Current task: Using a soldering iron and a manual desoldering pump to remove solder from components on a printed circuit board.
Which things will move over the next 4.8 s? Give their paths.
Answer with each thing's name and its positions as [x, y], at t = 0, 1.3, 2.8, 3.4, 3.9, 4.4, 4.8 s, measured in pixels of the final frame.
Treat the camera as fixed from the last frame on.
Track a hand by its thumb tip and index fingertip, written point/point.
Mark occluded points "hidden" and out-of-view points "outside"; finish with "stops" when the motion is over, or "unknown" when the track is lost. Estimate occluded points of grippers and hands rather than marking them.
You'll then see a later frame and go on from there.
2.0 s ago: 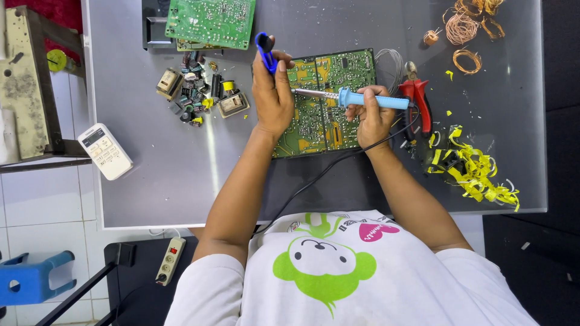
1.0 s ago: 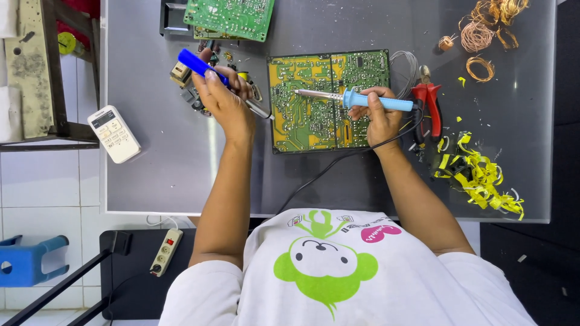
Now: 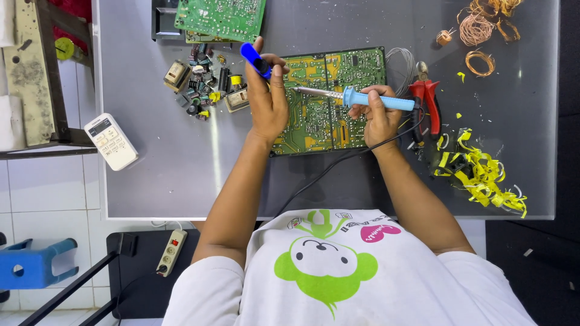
blue and silver desoldering pump: [264, 71] [220, 88] [226, 92] [220, 93] [241, 78] [256, 75] [275, 73]
left hand: [274, 68]/[260, 41] [204, 78]/[198, 56] [187, 93]/[238, 88] [205, 79]/[210, 64] [231, 70]/[231, 51] [265, 72]/[258, 51] [285, 77]/[273, 49]

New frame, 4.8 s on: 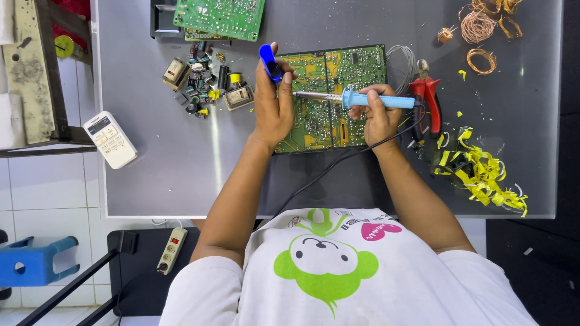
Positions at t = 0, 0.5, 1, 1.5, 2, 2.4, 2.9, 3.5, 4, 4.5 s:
blue and silver desoldering pump: [275, 72] [223, 91] [214, 92] [231, 77] [253, 70] [247, 75] [218, 91] [232, 89] [249, 84] [269, 87]
left hand: [285, 75]/[273, 47] [184, 88]/[233, 86] [196, 76]/[192, 55] [219, 69]/[211, 49] [264, 68]/[251, 43] [257, 71]/[248, 48] [199, 78]/[210, 61] [223, 83]/[219, 63] [255, 80]/[246, 60] [279, 90]/[264, 61]

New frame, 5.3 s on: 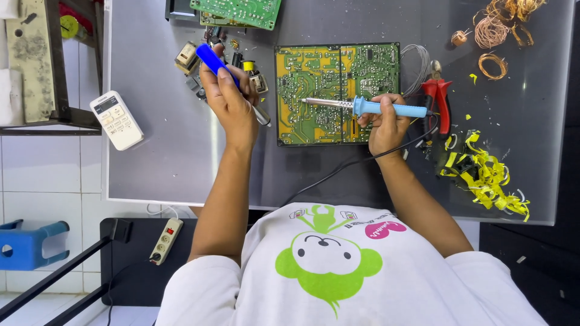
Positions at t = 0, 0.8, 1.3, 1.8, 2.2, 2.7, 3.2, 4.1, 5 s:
blue and silver desoldering pump: [233, 84] [260, 75] [285, 76] [246, 83] [231, 90] [249, 82] [270, 76] [234, 101] [260, 83]
left hand: [222, 68]/[223, 49] [256, 69]/[254, 49] [296, 79]/[286, 49] [225, 82]/[256, 72] [213, 75]/[230, 63] [239, 72]/[244, 55] [280, 75]/[277, 53] [212, 87]/[240, 86] [255, 77]/[255, 58]

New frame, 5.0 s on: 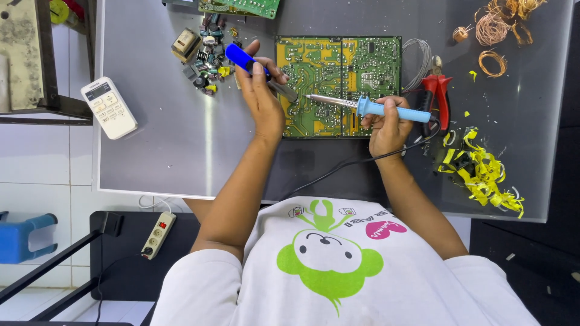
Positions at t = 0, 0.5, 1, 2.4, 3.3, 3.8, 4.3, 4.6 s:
light blue soldering iron: [369, 106] [368, 105] [375, 107] [376, 101] [380, 110] [384, 112] [388, 106] [388, 106]
blue and silver desoldering pump: [261, 72] [294, 76] [241, 90] [262, 76] [258, 84] [267, 73] [284, 65] [289, 66]
left hand: [257, 66]/[257, 46] [304, 81]/[294, 50] [220, 89]/[247, 69] [255, 70]/[267, 54] [227, 76]/[274, 80] [260, 61]/[274, 55] [279, 60]/[292, 50] [285, 61]/[300, 51]
right hand: [389, 101]/[381, 104] [390, 101]/[381, 103] [402, 97]/[386, 100] [403, 94]/[389, 99] [407, 101]/[392, 105] [408, 103]/[396, 109] [416, 101]/[401, 104] [416, 101]/[400, 104]

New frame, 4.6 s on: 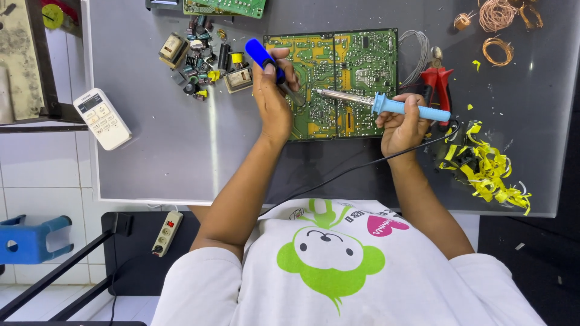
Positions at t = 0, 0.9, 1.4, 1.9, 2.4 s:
light blue soldering iron: [383, 104] [382, 110] [381, 108] [381, 111] [396, 99]
blue and silver desoldering pump: [275, 72] [261, 80] [252, 79] [266, 75] [292, 78]
left hand: [270, 67]/[286, 55] [247, 82]/[273, 66] [241, 69]/[255, 62] [257, 66]/[264, 46] [306, 81]/[299, 54]
right hand: [412, 98]/[396, 101] [410, 103]/[394, 105] [406, 101]/[395, 105] [405, 102]/[394, 106] [425, 97]/[409, 98]

